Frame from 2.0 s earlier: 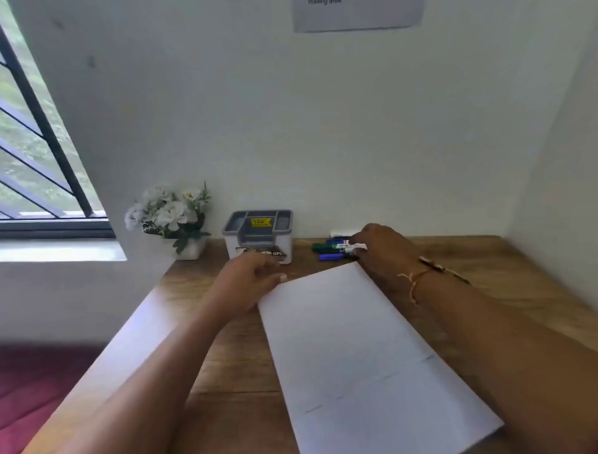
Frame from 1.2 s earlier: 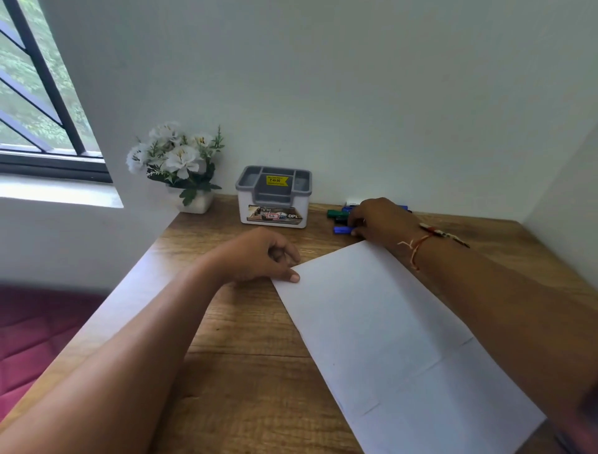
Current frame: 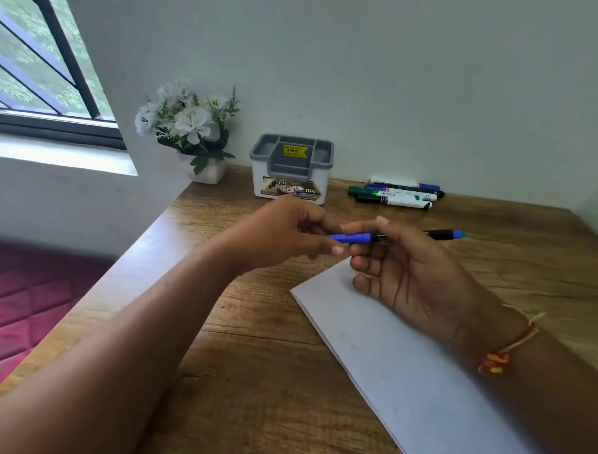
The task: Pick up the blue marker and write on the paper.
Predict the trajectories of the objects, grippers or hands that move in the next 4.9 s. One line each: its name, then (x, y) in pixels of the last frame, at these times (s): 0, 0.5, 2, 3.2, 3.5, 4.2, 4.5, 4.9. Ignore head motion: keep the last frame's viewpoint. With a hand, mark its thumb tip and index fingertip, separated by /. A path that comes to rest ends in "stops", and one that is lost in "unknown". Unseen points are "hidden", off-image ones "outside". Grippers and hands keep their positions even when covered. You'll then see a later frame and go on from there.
blue marker with black barrel: (397, 237) (421, 245) (369, 302) (356, 280) (355, 285) (358, 281) stops
blue marker cap: (350, 239) (365, 246) (284, 255) stops
left hand: (339, 253)/(346, 237) (347, 245)/(353, 249) (300, 287)/(313, 271) (298, 284)/(325, 272) stops
right hand: (376, 219)/(342, 232) (373, 225)/(352, 239) (321, 308)/(324, 296) (313, 287)/(303, 285) (311, 294)/(300, 294) (317, 289)/(305, 293) stops

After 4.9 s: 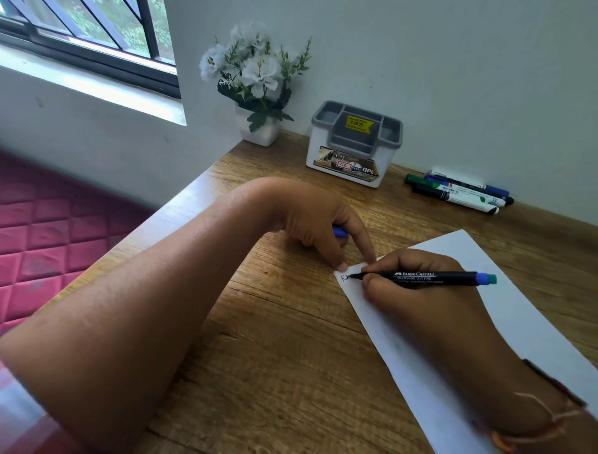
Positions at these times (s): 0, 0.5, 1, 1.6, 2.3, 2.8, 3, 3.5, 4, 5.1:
blue marker with black barrel: (424, 278) (426, 274) (428, 273) (428, 272) (450, 263) (474, 257) (468, 258) (431, 251) (428, 240) (340, 128)
blue marker cap: (339, 232) (339, 232) (339, 233) (338, 232) (338, 226) (364, 216) (366, 220) (380, 226) (381, 216) (335, 111)
left hand: (346, 268)/(377, 259) (347, 268)/(376, 259) (347, 267)/(376, 259) (347, 267)/(377, 258) (351, 253)/(383, 229) (360, 235)/(369, 215) (364, 239)/(372, 219) (373, 236)/(386, 229) (379, 219)/(388, 210) (369, 111)/(337, 81)
right hand: (370, 279)/(359, 277) (372, 275)/(362, 271) (373, 276)/(365, 274) (374, 275)/(368, 274) (397, 253)/(388, 254) (450, 225)/(426, 219) (443, 225)/(421, 222) (424, 231)/(409, 234) (436, 223)/(414, 217) (427, 215)/(402, 218)

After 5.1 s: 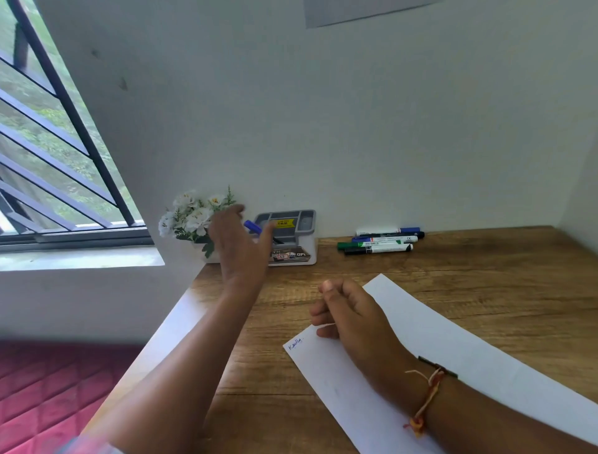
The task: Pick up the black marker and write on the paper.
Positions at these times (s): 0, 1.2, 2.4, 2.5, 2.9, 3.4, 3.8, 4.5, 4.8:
black marker with white barrel: (378, 249) (343, 249) (365, 301) (366, 301) (369, 299) (354, 308) (347, 327) (347, 317) (347, 318)
black marker cap: (355, 252) (317, 261) (323, 295) (322, 295) (292, 275) (282, 311) stops
left hand: (275, 222)/(247, 212) (310, 268)/(317, 259) (316, 288)/(336, 287) (314, 284)/(335, 286) (286, 270)/(301, 263) (305, 326)/(311, 324) stops
right hand: (326, 283)/(316, 289) (326, 280)/(316, 296) (333, 284)/(316, 284) (334, 284)/(315, 285) (354, 263)/(321, 278) (314, 296)/(307, 303) (308, 333)/(308, 329) (311, 329)/(316, 328) (312, 332)/(313, 334)

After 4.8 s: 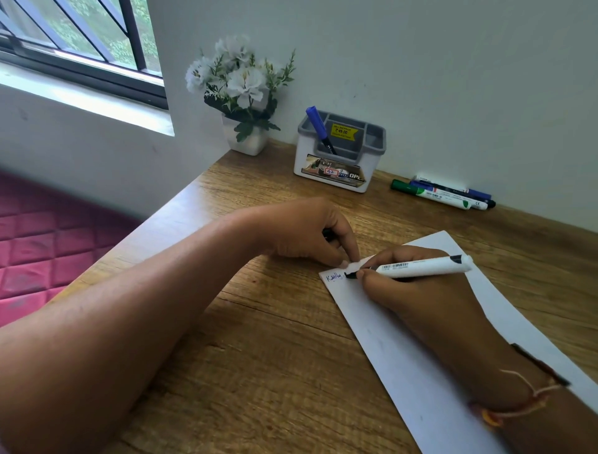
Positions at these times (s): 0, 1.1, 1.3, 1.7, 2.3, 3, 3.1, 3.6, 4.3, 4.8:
black marker with white barrel: (410, 269) (417, 266) (417, 266) (419, 266) (420, 266) (425, 263) (425, 261) (427, 264) (441, 251) (432, 247)
black marker cap: (329, 234) (329, 234) (329, 235) (329, 235) (329, 234) (329, 235) (328, 235) (329, 235) (329, 192) (354, 200)
left hand: (346, 260)/(360, 259) (346, 262)/(359, 259) (346, 261)/(360, 259) (345, 261)/(360, 259) (345, 261)/(360, 259) (346, 261)/(360, 260) (345, 261)/(360, 259) (346, 261)/(360, 259) (335, 169)/(350, 186) (360, 178)/(368, 203)
right hand: (362, 271)/(362, 272) (371, 270)/(368, 273) (369, 270)/(369, 272) (372, 269)/(372, 269) (376, 268)/(374, 267) (379, 265)/(379, 266) (380, 265)/(380, 265) (380, 266)/(383, 267) (420, 226)/(407, 224) (424, 233)/(406, 214)

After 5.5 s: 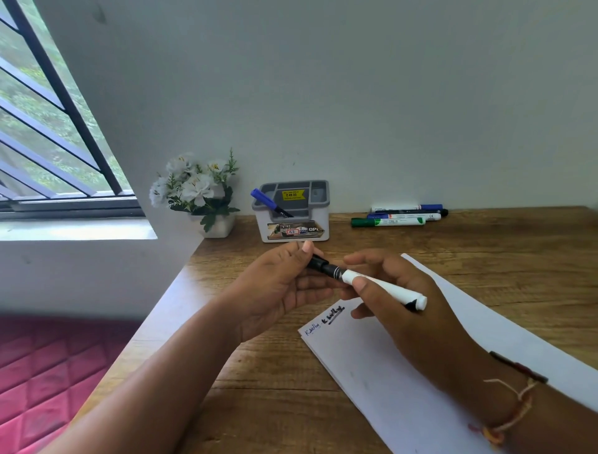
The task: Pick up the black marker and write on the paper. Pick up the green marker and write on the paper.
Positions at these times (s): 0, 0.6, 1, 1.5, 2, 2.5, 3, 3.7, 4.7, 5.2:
black marker with white barrel: (369, 284) (373, 270) (327, 220) (310, 191) stops
green marker with white barrel: (388, 222) (388, 222) (388, 222) (388, 222) (388, 222) (388, 229) (371, 226) (410, 260) (397, 285) (397, 284)
black marker cap: (319, 263) (326, 257) (290, 217) (297, 180) (312, 189) stops
green marker cap: (363, 223) (363, 223) (363, 223) (363, 223) (366, 228) (369, 233) (342, 239) (365, 272) (309, 288) (311, 290)
left hand: (314, 244)/(330, 260) (316, 244)/(335, 248) (276, 200)/(286, 201) (305, 167)/(302, 167) (380, 220)/(378, 204) (367, 233)/(364, 222) (350, 246)/(351, 241) (371, 276)/(368, 275) (334, 322)/(346, 292) (336, 322)/(352, 293)
right hand: (358, 282)/(348, 268) (363, 266)/(352, 259) (369, 252)/(368, 245) (348, 286)/(347, 283) (346, 291)/(344, 291) (350, 290)/(346, 289) (352, 271)/(349, 270) (376, 245)/(370, 284) (358, 284)/(348, 287) (356, 290)/(354, 304)

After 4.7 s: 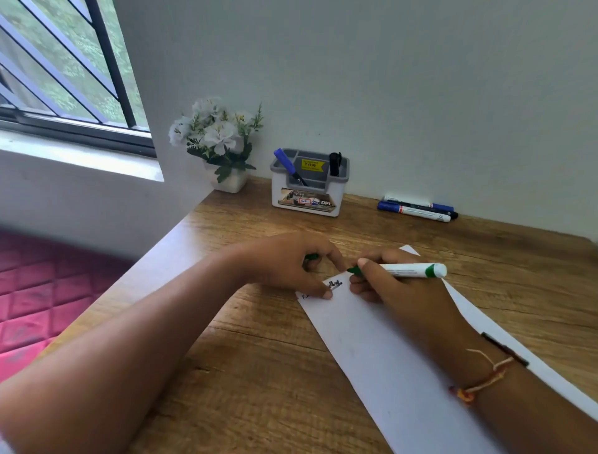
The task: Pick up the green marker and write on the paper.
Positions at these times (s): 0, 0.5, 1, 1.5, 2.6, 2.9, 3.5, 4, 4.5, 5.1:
green marker with white barrel: (398, 271) (395, 269) (395, 269) (394, 269) (398, 268) (398, 269) (398, 267) (403, 265) (404, 267) (411, 255)
green marker cap: (312, 256) (312, 259) (311, 260) (311, 260) (311, 259) (311, 259) (311, 259) (311, 260) (311, 260) (322, 220)
left hand: (332, 292)/(348, 266) (334, 292)/(354, 269) (334, 293)/(352, 272) (334, 293)/(352, 271) (332, 294)/(349, 271) (332, 293)/(349, 270) (333, 293)/(349, 269) (333, 293)/(349, 269) (334, 294)/(351, 269) (330, 240)/(340, 217)
right hand: (364, 260)/(353, 261) (360, 266)/(356, 278) (358, 269)/(357, 277) (359, 268)/(358, 277) (363, 268)/(360, 273) (363, 268)/(362, 274) (366, 268)/(364, 275) (369, 266)/(367, 275) (368, 269)/(365, 273) (384, 239)/(377, 230)

